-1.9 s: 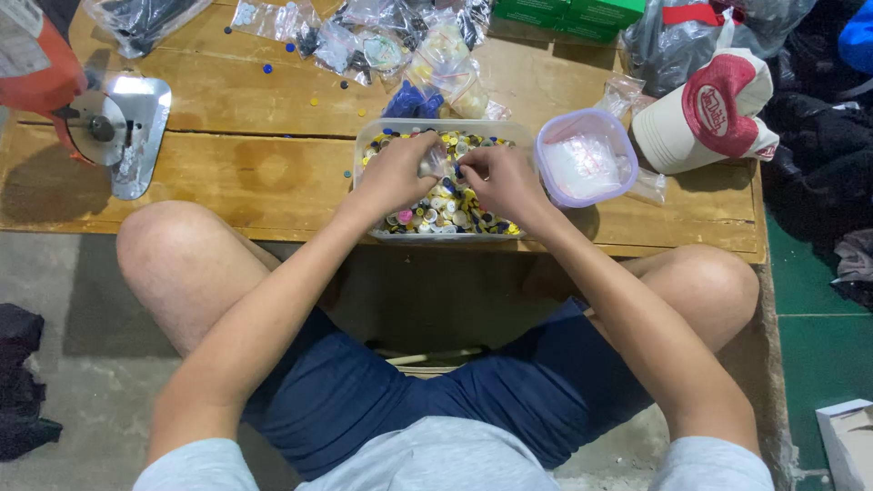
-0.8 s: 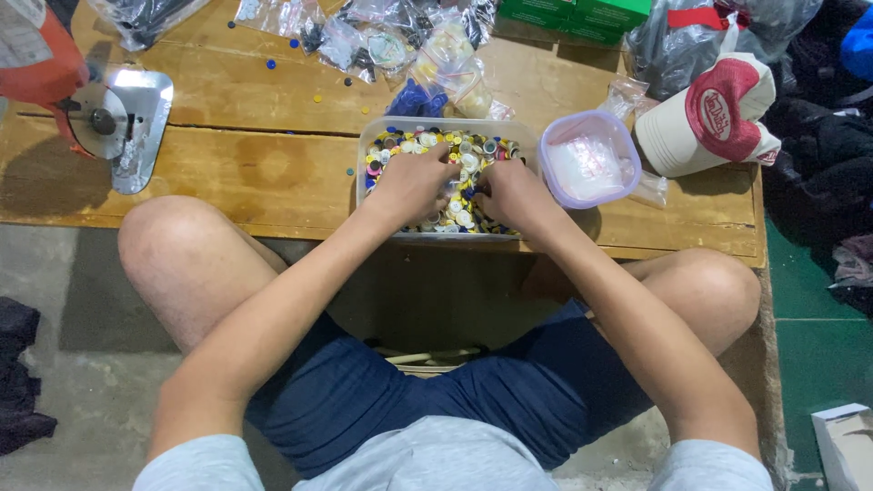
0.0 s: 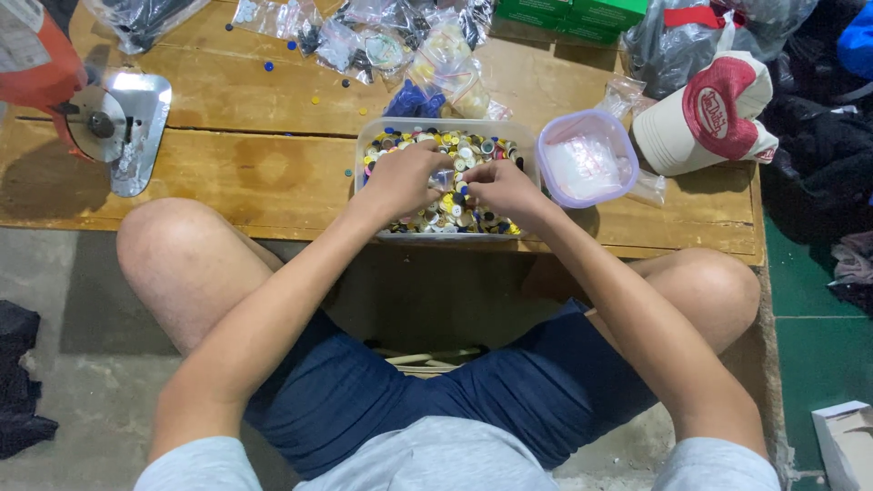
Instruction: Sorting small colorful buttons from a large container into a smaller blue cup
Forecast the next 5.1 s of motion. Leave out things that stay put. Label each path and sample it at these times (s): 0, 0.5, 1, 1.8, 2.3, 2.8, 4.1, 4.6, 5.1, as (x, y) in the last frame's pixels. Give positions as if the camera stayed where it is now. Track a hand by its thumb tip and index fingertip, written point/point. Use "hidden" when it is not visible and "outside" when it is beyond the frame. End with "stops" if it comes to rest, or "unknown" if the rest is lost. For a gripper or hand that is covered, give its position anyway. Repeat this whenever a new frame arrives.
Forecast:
small clear plastic bag of blue buttons: (441, 179) (433, 158) (428, 148) (432, 149) (431, 153) (424, 143) (435, 137) stops
left hand: (436, 192)/(452, 170) (449, 172)/(450, 156) (443, 165)/(448, 147) (450, 163)/(454, 152) (451, 162)/(452, 154) (453, 152)/(453, 141) (466, 144)/(461, 127) (460, 136)/(460, 120) (455, 127)/(460, 120)
right hand: (471, 191)/(459, 183) (462, 179)/(448, 165) (459, 170)/(454, 150) (462, 160)/(458, 145) (462, 167)/(456, 147) (455, 158)/(455, 146) (490, 157)/(489, 158) (486, 191)/(491, 187) (466, 169)/(445, 158)

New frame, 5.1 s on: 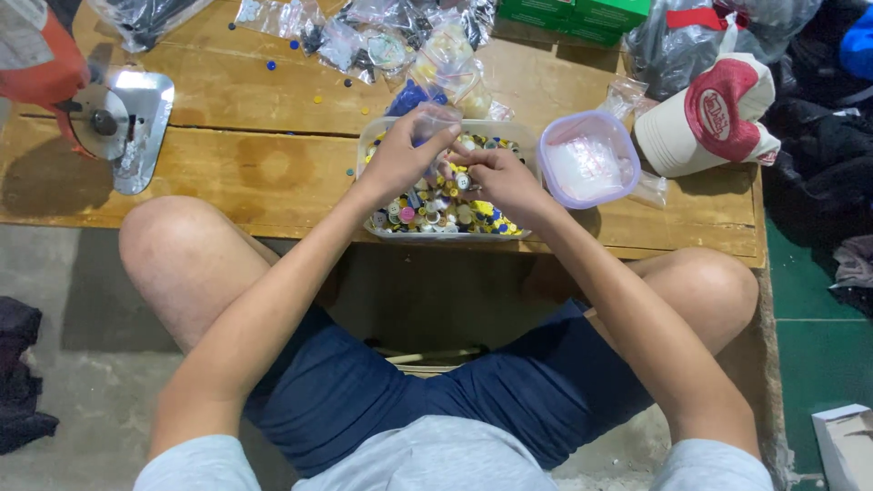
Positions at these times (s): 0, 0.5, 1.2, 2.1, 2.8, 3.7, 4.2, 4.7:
small clear plastic bag of blue buttons: (435, 134) (437, 133) (433, 140) (441, 176) (433, 161) (438, 167) (438, 161) (427, 142)
left hand: (456, 127)/(462, 120) (453, 128)/(457, 123) (452, 136)/(450, 138) (440, 182)/(447, 167) (430, 165)/(441, 150) (439, 168)/(447, 158) (450, 165)/(454, 163) (458, 152)/(458, 144)
right hand: (467, 169)/(446, 158) (467, 175)/(454, 155) (474, 166)/(455, 148) (499, 185)/(496, 182) (471, 177)/(473, 169) (470, 208)/(465, 201) (472, 207)/(466, 201) (466, 151)/(463, 146)

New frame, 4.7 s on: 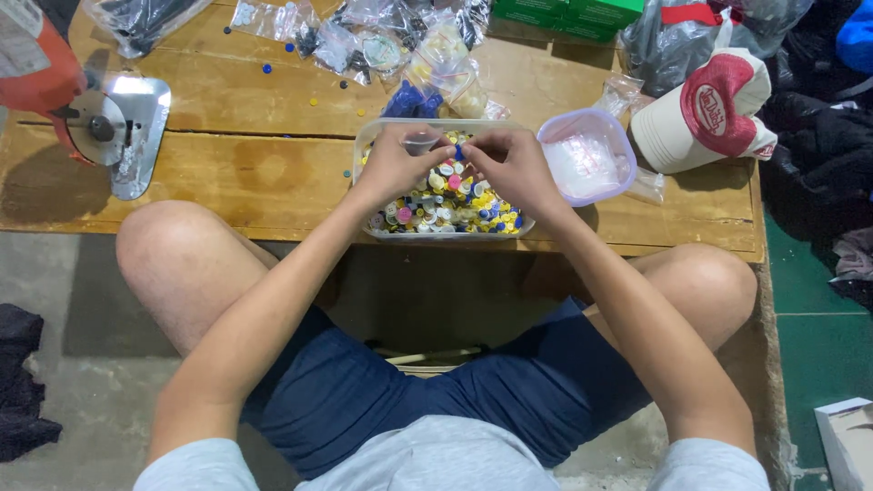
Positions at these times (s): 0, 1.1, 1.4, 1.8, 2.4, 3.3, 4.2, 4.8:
small clear plastic bag of blue buttons: (423, 142) (436, 167) (440, 169) (437, 169) (440, 169) (448, 147) (392, 148) (423, 171)
blue button: (460, 153) (438, 161) hidden hidden hidden hidden hidden hidden
left hand: (454, 152)/(454, 143) (463, 177)/(460, 168) (464, 188)/(464, 179) (455, 183)/(459, 185) (472, 183)/(477, 161) (463, 169)/(467, 153) (419, 161)/(415, 148) (440, 182)/(439, 167)
right hand: (461, 150)/(459, 146) (449, 159)/(443, 151) (451, 161)/(445, 157) (448, 162)/(444, 164) (446, 157)/(448, 160) (472, 138)/(472, 126) (512, 179)/(515, 175) (474, 207)/(484, 193)

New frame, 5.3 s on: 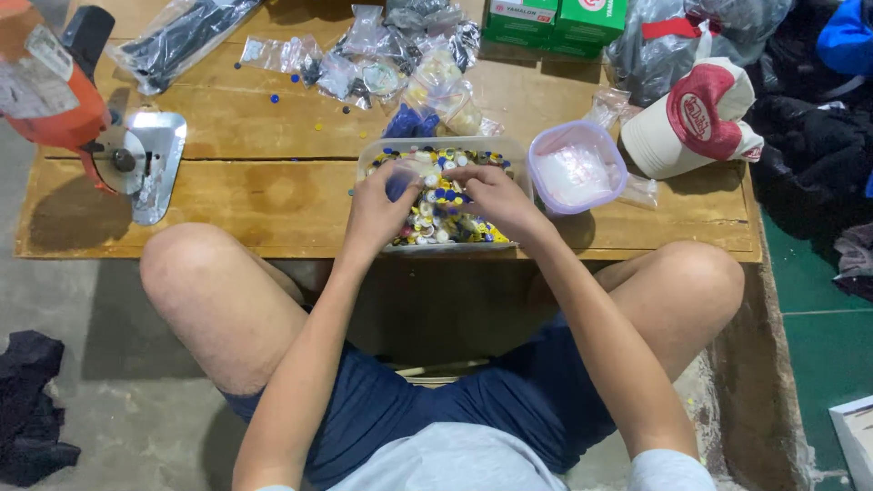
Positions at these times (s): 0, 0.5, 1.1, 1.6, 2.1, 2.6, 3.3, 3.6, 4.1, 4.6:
small clear plastic bag of blue buttons: (402, 181) (417, 197) (423, 206) (436, 213) (420, 195) (428, 213) (424, 209) (423, 207) (423, 195) (415, 191)
left hand: (420, 182)/(419, 172) (430, 201)/(424, 187) (424, 214)/(435, 196) (439, 216)/(441, 209) (430, 198)/(433, 187) (429, 219)/(434, 206) (419, 222)/(429, 203) (413, 220)/(423, 209) (412, 208)/(430, 187) (429, 198)/(436, 187)
right hand: (468, 189)/(441, 173) (460, 190)/(447, 174) (476, 211)/(481, 208) (466, 205)/(459, 195) (467, 185)/(462, 176) (460, 194)/(453, 186) (471, 196)/(462, 194) (464, 201)/(458, 198) (463, 209)/(460, 201) (457, 195)/(455, 191)

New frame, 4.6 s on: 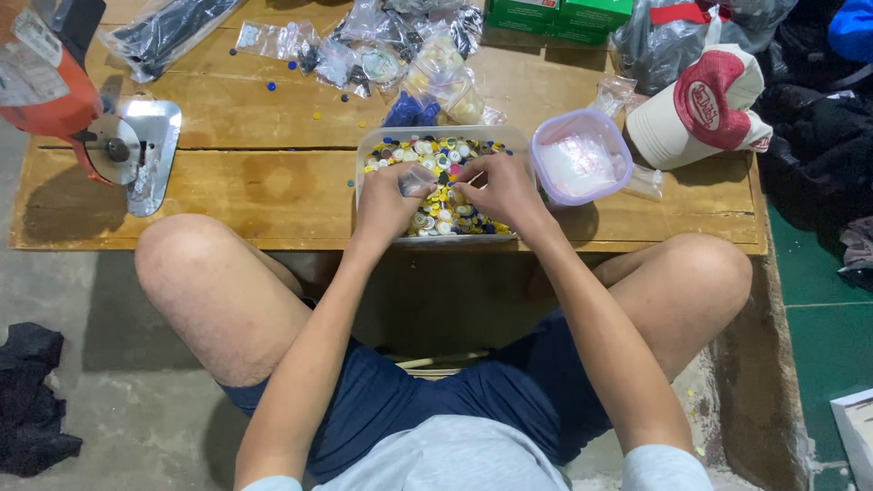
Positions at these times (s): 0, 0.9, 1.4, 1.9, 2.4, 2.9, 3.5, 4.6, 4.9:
blue button: (452, 185) (441, 173) (439, 170) hidden hidden hidden hidden hidden hidden
left hand: (430, 188)/(438, 177) (435, 174)/(429, 168) (454, 191)/(439, 169) (449, 170)/(416, 156) (452, 183)/(422, 173) (437, 177)/(432, 178) (425, 194)/(423, 182) (428, 198)/(432, 193) (425, 192)/(426, 185)
right hand: (460, 186)/(457, 181) (446, 184)/(440, 169) (450, 174)/(438, 159) (464, 154)/(451, 140) (492, 206)/(492, 210) (464, 195)/(454, 199) (451, 199)/(443, 190) (464, 192)/(455, 170) (477, 189)/(464, 178)

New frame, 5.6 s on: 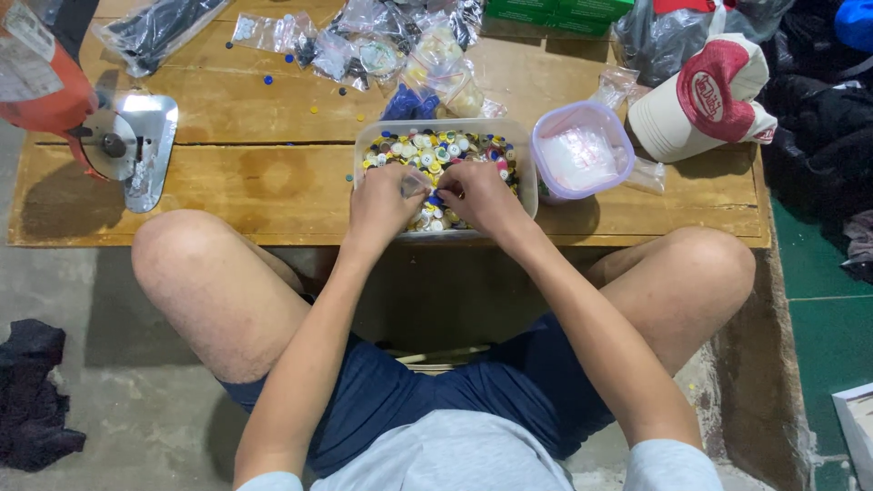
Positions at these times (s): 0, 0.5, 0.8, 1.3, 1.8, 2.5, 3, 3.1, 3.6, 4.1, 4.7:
small clear plastic bag of blue buttons: (413, 184) (415, 185) (420, 190) (409, 178) (405, 173) (402, 168) (422, 181) (421, 181) (409, 174) (422, 195) (420, 185)
left hand: (422, 193)/(427, 186) (429, 192)/(427, 183) (431, 200)/(431, 189) (432, 186)/(432, 178) (427, 175)/(429, 164) (431, 167)/(430, 151) (444, 181)/(443, 163) (441, 184)/(444, 165) (430, 168)/(430, 162) (429, 211)/(429, 192) (432, 191)/(430, 184)
right hand: (442, 192)/(437, 185) (449, 204)/(439, 198) (446, 208)/(439, 198) (442, 183)/(435, 173) (443, 180)/(439, 163) (442, 173)/(436, 150) (439, 171)/(422, 158) (438, 172)/(419, 157) (483, 199)/(480, 197) (457, 201)/(451, 193) (450, 191)/(443, 174)

